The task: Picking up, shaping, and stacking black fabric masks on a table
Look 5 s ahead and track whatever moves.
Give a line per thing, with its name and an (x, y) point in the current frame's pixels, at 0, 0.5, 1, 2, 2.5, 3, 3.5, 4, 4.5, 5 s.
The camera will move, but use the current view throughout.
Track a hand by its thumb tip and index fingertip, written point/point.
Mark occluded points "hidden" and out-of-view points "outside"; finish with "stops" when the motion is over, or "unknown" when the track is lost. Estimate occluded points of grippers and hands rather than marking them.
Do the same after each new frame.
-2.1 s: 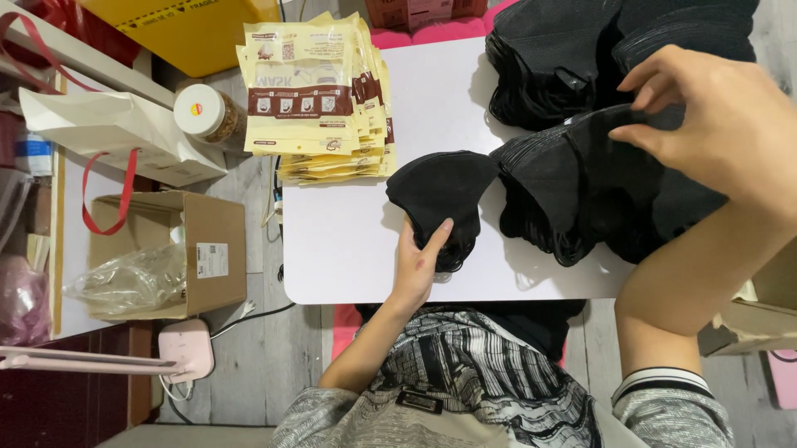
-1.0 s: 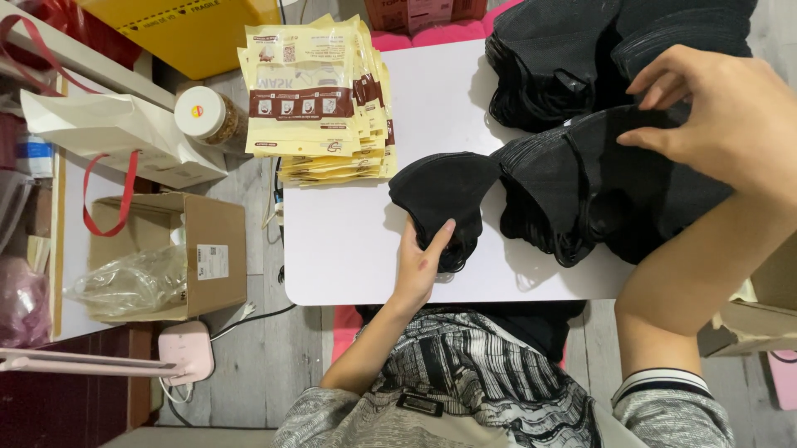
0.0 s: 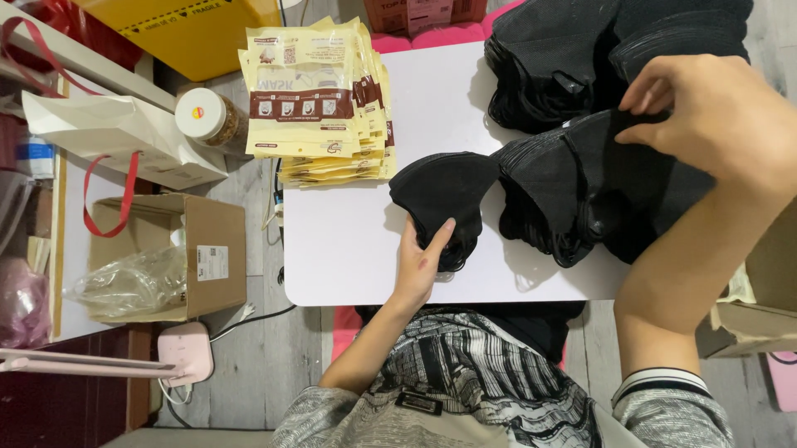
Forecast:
black fabric mask: (625, 167) (625, 167) (625, 165) (624, 165) (625, 164) (627, 162) (626, 164) (628, 162) (630, 152) (629, 149)
right hand: (624, 141)/(631, 116) (623, 137)/(627, 102) (624, 136)/(632, 116) (621, 131)/(640, 116) (622, 126)/(643, 111) (629, 118)/(640, 109) (627, 115)/(639, 112) (630, 115)/(640, 107) (630, 90)/(643, 93) (632, 88)/(652, 92)

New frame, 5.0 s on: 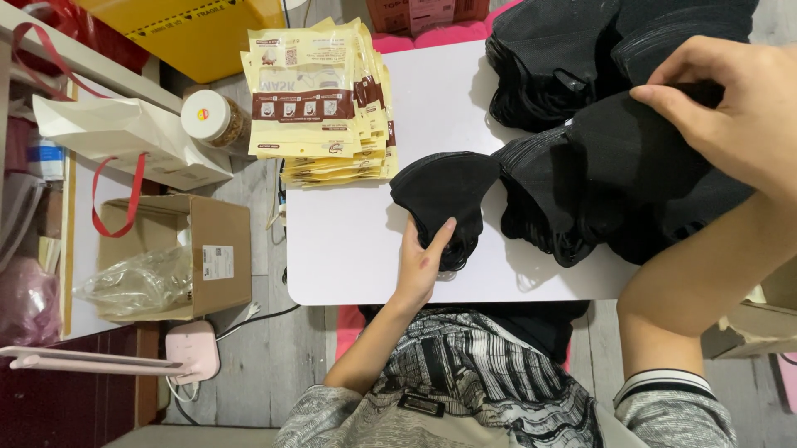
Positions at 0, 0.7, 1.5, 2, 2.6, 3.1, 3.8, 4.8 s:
stack of black fabric masks: (446, 199) (443, 196) (447, 176) stops
black fabric mask: (631, 148) (631, 149) (614, 148) (575, 171) (540, 212) (504, 237) (482, 244) (456, 211)
left hand: (451, 222)/(435, 196) (449, 218)/(432, 189) (452, 201)/(436, 174) (450, 202)/(433, 173) (451, 201)/(435, 176) (453, 202)/(438, 175) (453, 203)/(440, 181) (443, 233)/(434, 205)
right hand: (635, 86)/(656, 90) (635, 82)/(648, 91) (629, 72)/(649, 104) (614, 110)/(595, 118) (571, 171)/(555, 171) (534, 216)/(508, 211) (504, 221)/(477, 216) (495, 181)/(492, 180)

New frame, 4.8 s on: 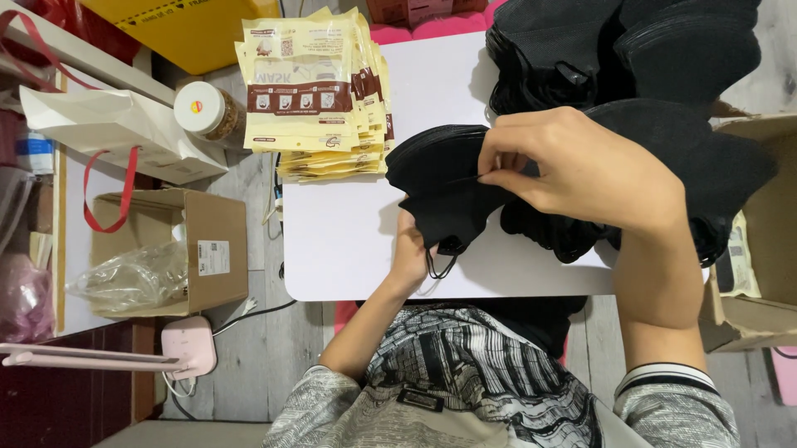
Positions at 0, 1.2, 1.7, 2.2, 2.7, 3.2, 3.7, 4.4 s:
stack of black fabric masks: (441, 168) (445, 182) (448, 189) (451, 189) stops
black fabric mask: (453, 209) (449, 190) (448, 193) hidden hidden hidden hidden hidden
left hand: (440, 230)/(431, 201) (457, 222)/(440, 190) (445, 232)/(437, 204) (434, 224)/(436, 195) (460, 223)/(449, 192) (457, 231)/(447, 192) (453, 212)/(448, 188) (464, 222)/(448, 191)
right hand: (493, 179)/(490, 178) (477, 153)/(485, 145) (471, 162)/(458, 122) (474, 158)/(466, 127) (481, 155)/(472, 134) (481, 175)/(476, 134) (485, 175)/(484, 140) (483, 167)/(487, 137)

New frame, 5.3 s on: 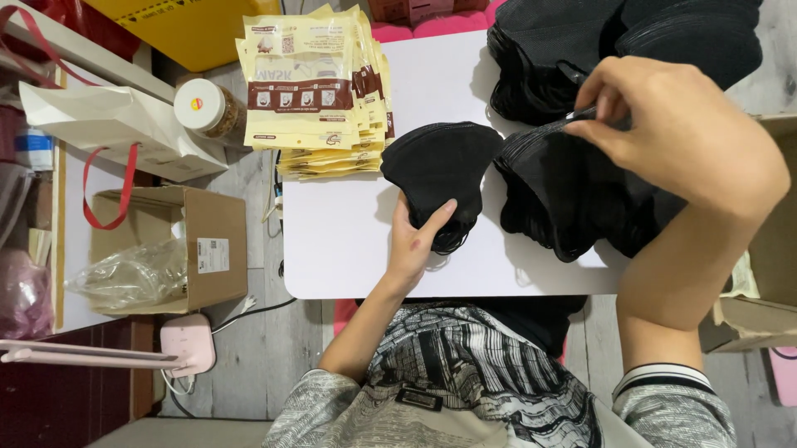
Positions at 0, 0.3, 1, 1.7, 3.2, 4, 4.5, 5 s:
right hand: (572, 131)/(589, 112) (604, 132)/(618, 99) (604, 137)/(609, 104) (603, 139)/(608, 106) (606, 138)/(612, 111) (608, 138)/(611, 105) (612, 134)/(613, 99) (611, 133)/(614, 99)

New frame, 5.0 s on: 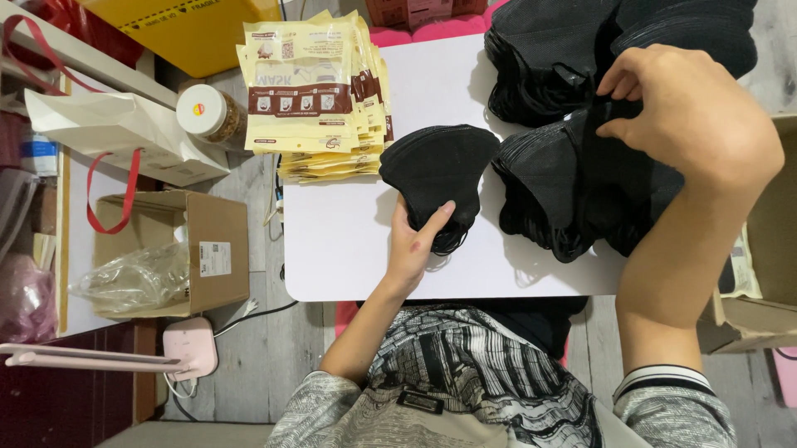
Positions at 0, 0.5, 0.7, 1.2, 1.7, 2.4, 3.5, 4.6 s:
right hand: (608, 134)/(611, 100) (613, 128)/(612, 99) (614, 131)/(614, 103) (618, 123)/(618, 113) (621, 120)/(617, 116) (624, 115)/(623, 110) (617, 107)/(613, 101) (611, 103)/(627, 96)

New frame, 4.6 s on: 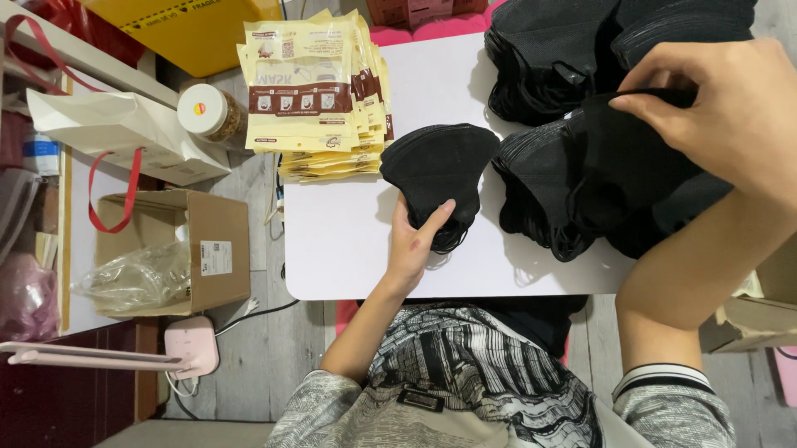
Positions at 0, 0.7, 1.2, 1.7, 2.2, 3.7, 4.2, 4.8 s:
stack of black fabric masks: (440, 177) (442, 177) (446, 176) (457, 157) (460, 156) (458, 172) stops
black fabric mask: (630, 151) (630, 145) (627, 130) (577, 148) (484, 258) (459, 175) hidden hidden
left hand: (449, 205)/(431, 176) (451, 205)/(433, 177) (454, 205)/(438, 177) (462, 188)/(446, 152) (463, 194)/(448, 164) (461, 213)/(450, 177) (389, 188)/(448, 168) (461, 200)/(452, 171)
right hand: (613, 101)/(629, 94) (605, 92)/(640, 89) (618, 56)/(651, 69) (624, 102)/(600, 80) (507, 223)/(478, 225) (479, 143)/(481, 108) stops

